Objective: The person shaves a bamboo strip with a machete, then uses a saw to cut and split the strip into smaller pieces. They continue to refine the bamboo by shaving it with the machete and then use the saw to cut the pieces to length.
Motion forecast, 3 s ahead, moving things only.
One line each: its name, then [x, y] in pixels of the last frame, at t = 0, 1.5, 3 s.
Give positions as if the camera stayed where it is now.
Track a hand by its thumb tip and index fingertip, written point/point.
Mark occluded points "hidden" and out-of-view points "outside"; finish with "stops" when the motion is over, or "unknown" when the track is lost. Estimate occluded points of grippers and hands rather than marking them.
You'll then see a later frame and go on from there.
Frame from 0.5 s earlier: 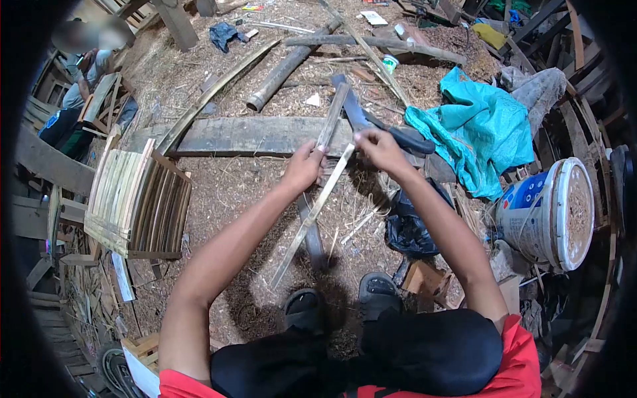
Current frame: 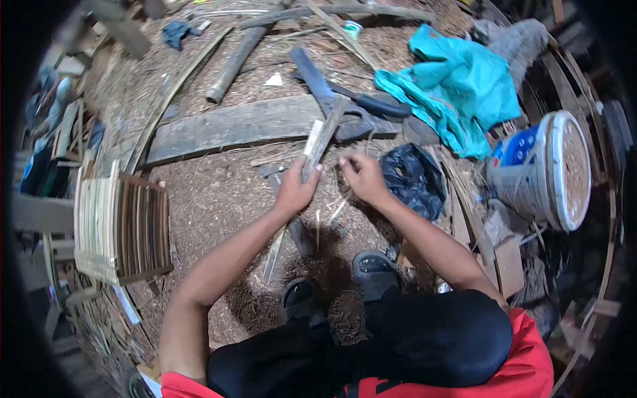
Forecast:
short brownish bamboo strip: [324, 137] [401, 138] [253, 155]
left hand: [320, 168]/[312, 159] [387, 155]/[385, 143] [267, 179]/[267, 177]
right hand: [343, 163]/[342, 159] [413, 175]/[412, 173] [284, 188]/[288, 186]

